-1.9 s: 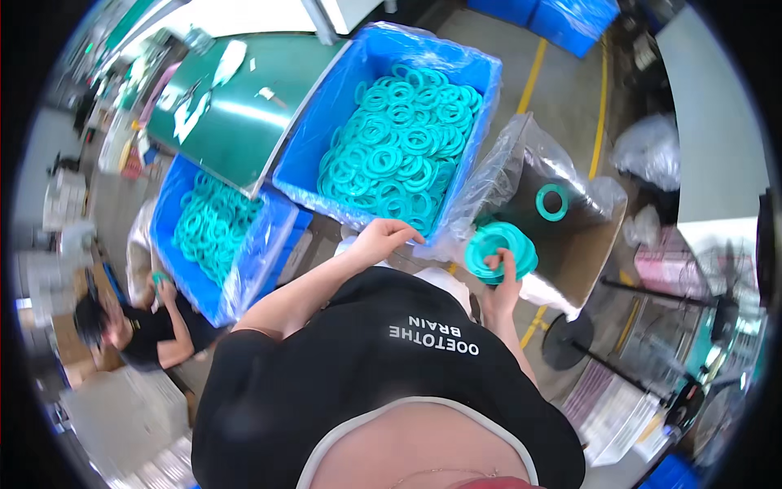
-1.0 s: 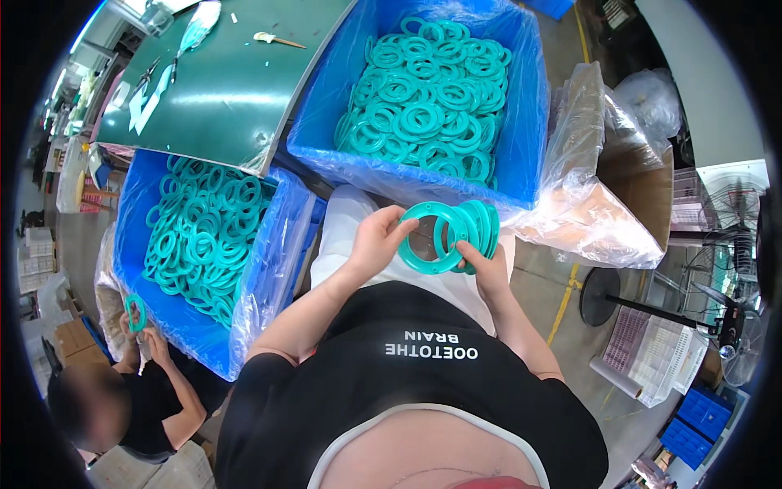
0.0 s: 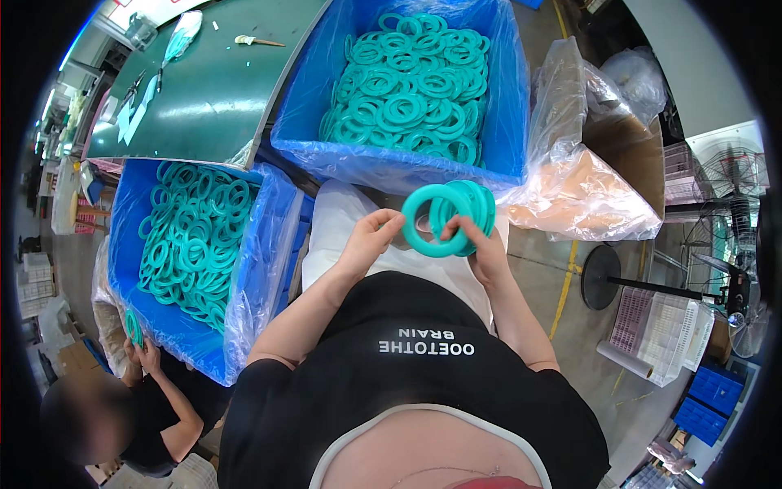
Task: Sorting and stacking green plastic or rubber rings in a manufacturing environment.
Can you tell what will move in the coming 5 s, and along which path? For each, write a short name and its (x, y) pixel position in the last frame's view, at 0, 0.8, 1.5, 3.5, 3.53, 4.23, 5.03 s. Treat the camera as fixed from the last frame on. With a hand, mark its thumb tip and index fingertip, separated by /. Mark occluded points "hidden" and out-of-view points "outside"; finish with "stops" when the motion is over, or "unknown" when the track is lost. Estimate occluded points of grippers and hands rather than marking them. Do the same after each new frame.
stack of green rings: (462, 216) (465, 214) (458, 222) (458, 217) (460, 217) (456, 204) (494, 201)
left hand: (399, 215)/(408, 223) (404, 213)/(412, 226) (408, 221)/(416, 220) (404, 229)/(416, 231) (405, 230)/(418, 232) (397, 206)/(412, 225) (393, 225)/(400, 232)
right hand: (466, 218)/(452, 223) (466, 210)/(456, 209) (439, 233)/(438, 230) (442, 230)/(439, 225) (445, 228)/(442, 223) (458, 212)/(451, 219) (478, 215)/(476, 213)

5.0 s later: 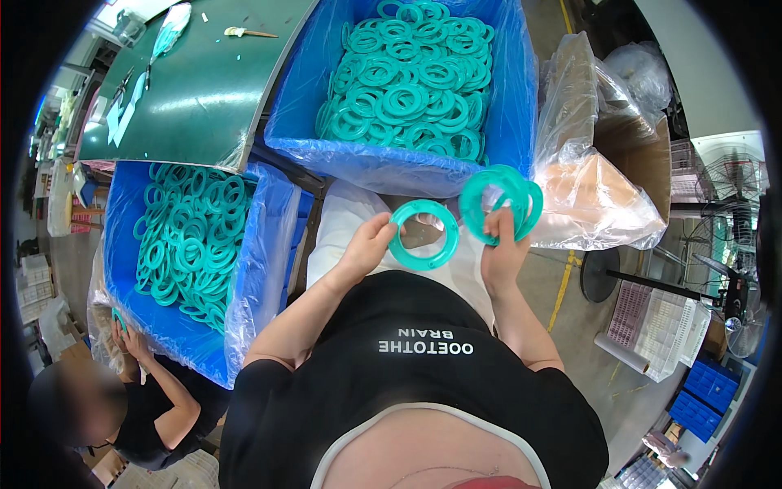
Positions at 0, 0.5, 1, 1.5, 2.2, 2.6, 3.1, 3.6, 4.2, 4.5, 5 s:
stack of green rings: (502, 204) (454, 229) (444, 234) (538, 190) (469, 211) (471, 218) (488, 211) (472, 222) (471, 221) (465, 222) (442, 218)
green ring: (423, 235) (422, 257) (421, 269) hidden hidden hidden hidden hidden hidden hidden hidden
green ring: hidden hidden hidden hidden (438, 222) (429, 246) (450, 234) (634, 148) hidden hidden hidden
left hand: (396, 227)/(403, 234) (410, 220)/(420, 237) (420, 248)/(417, 246) (381, 190)/(391, 206) (415, 221)/(428, 225) (412, 222)/(422, 233) (392, 206)/(395, 215) (408, 212)/(420, 217) (411, 215)/(421, 217) (409, 218)/(420, 232) (413, 224)/(421, 227)
right hand: (485, 219)/(483, 216) (449, 248)/(446, 240) (441, 256)/(437, 251) (544, 202)/(530, 197) (472, 211)/(452, 222) (459, 235)/(456, 238) (497, 216)/(492, 216) (510, 214)/(479, 234) (463, 223)/(454, 225) (464, 222)/(453, 222) (449, 231)/(446, 226)

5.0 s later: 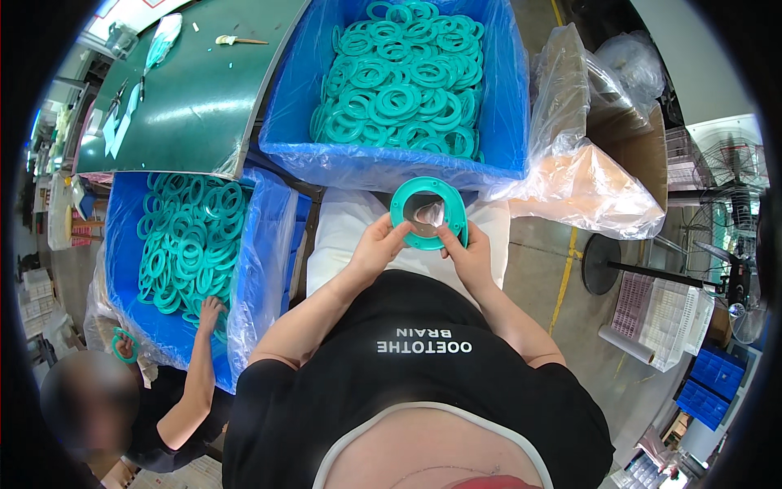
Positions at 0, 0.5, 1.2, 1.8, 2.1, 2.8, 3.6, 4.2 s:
stack of green rings: (437, 216) (582, 160) (440, 245) (435, 262) (607, 155) hidden hidden hidden
stack of green rings: hidden hidden hidden hidden hidden hidden (392, 118) (364, 145)
small green trimming tool: hidden (396, 245) hidden hidden (386, 223) (369, 231) hidden hidden
green ring: (426, 213) (601, 124) hidden hidden hidden hidden hidden hidden
left hand: (409, 223)/(417, 226) (404, 233)/(414, 240) (413, 208)/(429, 225) (422, 232)/(419, 230) (390, 207)/(399, 215) (372, 219)/(377, 226) (359, 209)/(365, 223) (360, 211)/(366, 223)
right hand: (445, 229)/(442, 224) (591, 160)/(569, 154) (476, 208)/(456, 240) (454, 226)/(447, 260) (621, 177)/(597, 159) (500, 70)/(499, 54) (389, 141)/(395, 127) (351, 172)/(363, 163)

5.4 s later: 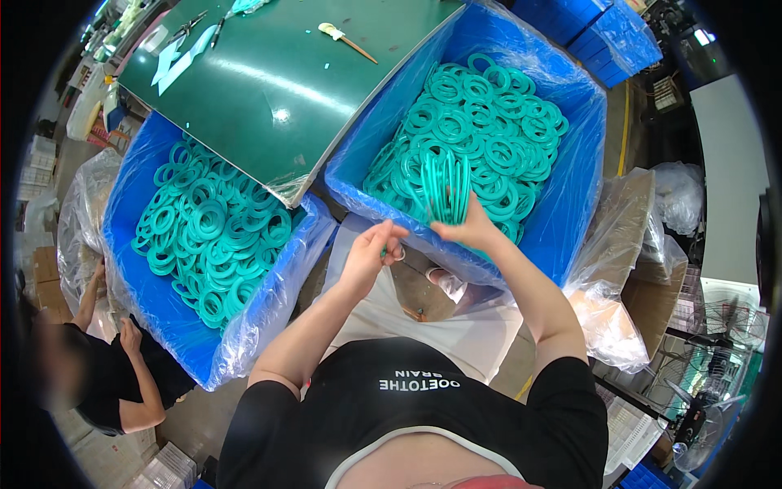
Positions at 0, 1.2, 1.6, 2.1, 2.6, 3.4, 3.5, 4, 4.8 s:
stack of green rings: (446, 187) (495, 340) (491, 344) (667, 350) (494, 341) (498, 343) (495, 344) (500, 338) (660, 355)
small green trimming tool: (385, 253) hidden hidden (430, 332) hidden hidden hidden hidden (432, 330)
green ring: hidden (454, 356) (453, 361) (664, 297) hidden hidden hidden hidden hidden
green ring: hidden hidden hidden hidden (461, 332) (455, 361) (449, 376) (449, 370) (669, 305)
left hand: (388, 224)/(399, 238) (453, 324)/(455, 341) (451, 333)/(442, 329) (439, 317)/(441, 328) (450, 308)/(460, 323) (464, 337)/(458, 335) (455, 346)/(449, 345) (450, 353)/(442, 351) (441, 319)/(443, 326)
right hand: (434, 228)/(436, 201) (482, 364)/(484, 336) (480, 364)/(483, 338) (664, 327)/(665, 330) (459, 362)/(474, 341) (477, 374)/(480, 346) (479, 372)/(480, 350) (476, 365)/(477, 350) (657, 337)/(660, 339)

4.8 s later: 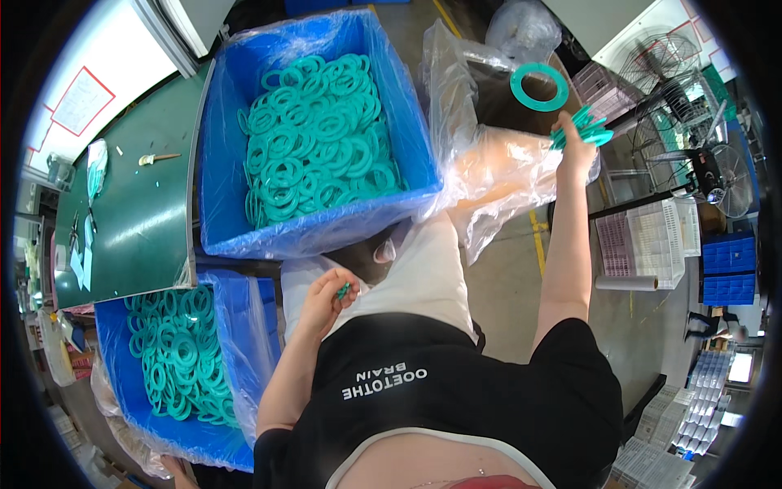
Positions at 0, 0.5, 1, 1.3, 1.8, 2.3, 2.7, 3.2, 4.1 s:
stack of green rings: (582, 131) (558, 134) (538, 222) (557, 216) (412, 259) (408, 255) (408, 261) (488, 171) (397, 275)
green ring: hidden hidden hidden hidden hidden (371, 261) (371, 273) (537, 102) hidden
left hand: (343, 278)/(350, 282) (351, 276)/(356, 283) (358, 280)/(362, 285) (360, 279)/(366, 284) (352, 261)/(362, 260) (350, 280)/(364, 279) (355, 290)/(366, 291) (351, 287)/(362, 297) (332, 280)/(344, 289)
right hand: (559, 120)/(566, 119) (528, 138)/(543, 134) (513, 221)/(531, 216) (531, 216)/(546, 213) (414, 291)/(406, 260) (404, 262)/(407, 242) (397, 282)/(398, 261) (514, 165)/(500, 161) (390, 299)/(387, 290)

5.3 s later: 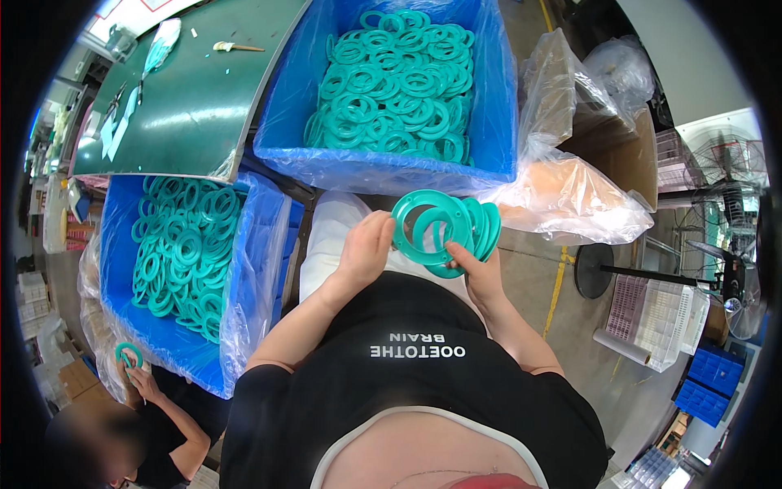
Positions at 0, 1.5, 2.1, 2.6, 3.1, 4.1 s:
stack of green rings: (462, 232) (462, 224) (476, 229) (546, 190) (436, 237) (461, 219)
green ring: hidden (423, 237) (426, 216) (576, 144) hidden hidden
left hand: (394, 223)/(395, 224) (398, 231)/(409, 233) (403, 233)/(415, 235) (397, 245)/(409, 251) (396, 222)/(406, 240) (413, 240)/(426, 243)
right hand: (454, 245)/(459, 229) (456, 231)/(454, 225) (442, 246)/(447, 242) (562, 191)/(553, 187) (429, 277)/(435, 256) (462, 227)/(459, 219)

